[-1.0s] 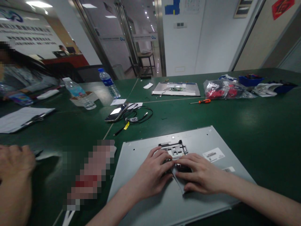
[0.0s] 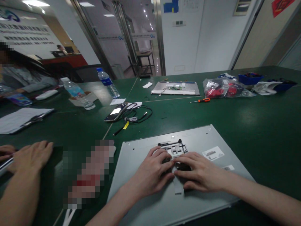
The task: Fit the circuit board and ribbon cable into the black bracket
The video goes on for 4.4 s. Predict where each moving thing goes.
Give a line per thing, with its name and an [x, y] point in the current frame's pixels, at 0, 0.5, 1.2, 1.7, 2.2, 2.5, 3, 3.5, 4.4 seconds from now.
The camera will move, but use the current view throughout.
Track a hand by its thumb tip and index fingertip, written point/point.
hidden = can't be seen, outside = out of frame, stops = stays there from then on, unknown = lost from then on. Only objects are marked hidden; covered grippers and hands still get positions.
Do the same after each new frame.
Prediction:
left hand: [173, 173]/[177, 166] [173, 173]/[179, 164] [174, 173]/[177, 165] [176, 176]/[177, 165] [174, 173]/[176, 166] [169, 172]/[174, 168] [167, 175]/[172, 168] [168, 174]/[174, 166] [172, 173]/[179, 163]
right hand: [183, 188]/[173, 175] [186, 167]/[182, 160] [185, 166]/[182, 162] [185, 166]/[182, 162] [185, 166]/[181, 161] [185, 166]/[181, 160] [185, 172]/[179, 167] [181, 186]/[176, 178] [184, 180]/[178, 175]

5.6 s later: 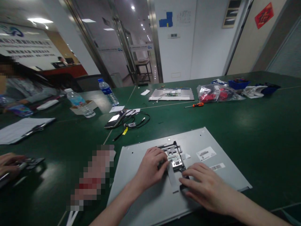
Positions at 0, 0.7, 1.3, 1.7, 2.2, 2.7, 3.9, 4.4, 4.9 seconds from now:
large grey display panel with black bracket and circuit board: [175, 173] [175, 173] [175, 173] [175, 173] [175, 172] [185, 168] [269, 139] [285, 130] [275, 138]
white flat ribbon cable: [173, 178] [171, 178] [172, 177] [172, 177] [172, 177] [183, 170] [278, 146] [282, 144] [286, 143]
left hand: [167, 162]/[168, 164] [168, 162]/[169, 165] [162, 182]/[170, 161] [145, 199]/[145, 171] [139, 209]/[135, 180] [148, 212]/[145, 180] [179, 215]/[176, 179] [177, 213]/[175, 180] [178, 208]/[175, 180]
right hand: [187, 193]/[178, 184] [173, 207]/[170, 180] [176, 204]/[171, 179] [177, 204]/[172, 182] [180, 210]/[173, 186] [174, 214]/[169, 188] [232, 149]/[242, 145] [273, 136]/[279, 143] [239, 147]/[247, 152]

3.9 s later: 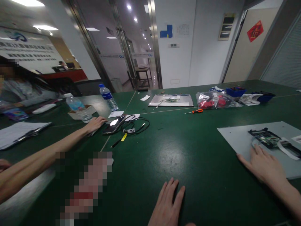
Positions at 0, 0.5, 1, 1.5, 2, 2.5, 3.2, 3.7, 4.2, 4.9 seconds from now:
large grey display panel with black bracket and circuit board: [277, 144] [291, 136] [284, 144] [221, 177] [195, 184] [184, 183] stops
white flat ribbon cable: [288, 151] [292, 150] [296, 148] [223, 188] [195, 188] [185, 194] [185, 195] [181, 195] [184, 193] [185, 192]
left hand: outside/[186, 188] outside/[184, 189] [189, 222]/[184, 189] [176, 205]/[173, 176] [157, 202]/[151, 175] [143, 200]/[141, 174] [177, 177]/[179, 172] [176, 174]/[180, 173] [176, 173]/[180, 172] [181, 182]/[182, 173]
right hand: [241, 154]/[250, 151] [281, 141]/[286, 149] [248, 153]/[256, 158] [193, 221]/[181, 206] [207, 225]/[195, 205] [215, 204]/[205, 174] [192, 182]/[190, 180] [189, 190]/[182, 186] [189, 188]/[183, 186] [187, 186]/[181, 182]

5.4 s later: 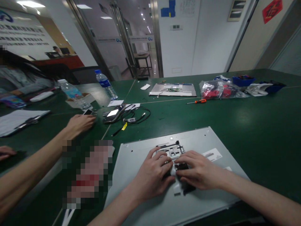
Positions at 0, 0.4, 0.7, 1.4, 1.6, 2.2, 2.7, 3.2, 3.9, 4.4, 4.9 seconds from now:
right hand: [181, 179]/[176, 176] [183, 178]/[178, 176] [182, 180]/[176, 175] [182, 184]/[176, 178] [182, 183]/[177, 178] [182, 185]/[176, 178] [181, 186]/[174, 177] [181, 181]/[178, 176] [189, 158]/[187, 158] [188, 157]/[187, 158] [183, 180]/[176, 177]

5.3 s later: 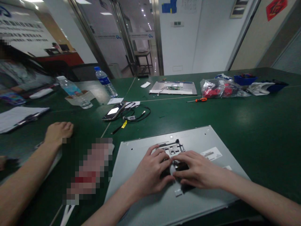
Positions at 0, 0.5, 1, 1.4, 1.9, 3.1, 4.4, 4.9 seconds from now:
left hand: [175, 178]/[176, 164] [174, 177]/[176, 164] [171, 169]/[173, 164] [170, 163]/[171, 166] [168, 161]/[168, 163] [176, 175]/[175, 165] [175, 172]/[175, 166] [174, 173]/[176, 165]
right hand: [181, 182]/[175, 178] [181, 185]/[175, 180] [184, 171]/[182, 171] [184, 169]/[184, 171] [181, 185]/[175, 178] [182, 180]/[176, 176] [182, 177]/[179, 174] [180, 185]/[174, 177]

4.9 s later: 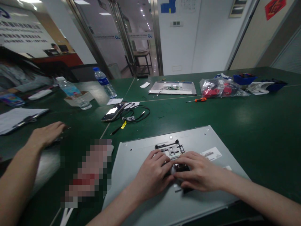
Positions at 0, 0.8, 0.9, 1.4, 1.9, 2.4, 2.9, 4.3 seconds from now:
left hand: [174, 173]/[176, 165] [175, 173]/[172, 167] [176, 173]/[170, 169] [176, 174]/[174, 167] [174, 175]/[174, 167] [175, 175]/[173, 167] [175, 178]/[175, 169] [170, 176]/[176, 168]
right hand: [181, 185]/[174, 178] [180, 187]/[172, 177] [180, 187]/[172, 177] [181, 185]/[174, 178] [182, 179]/[179, 176] [184, 167]/[182, 164] [184, 168]/[180, 166] [181, 183]/[174, 176]

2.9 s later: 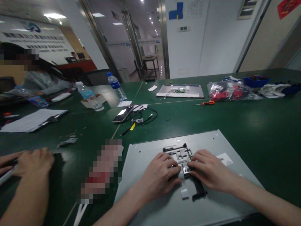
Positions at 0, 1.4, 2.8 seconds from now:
right hand: [192, 171]/[188, 169] [189, 187]/[182, 179] [189, 184]/[184, 180]

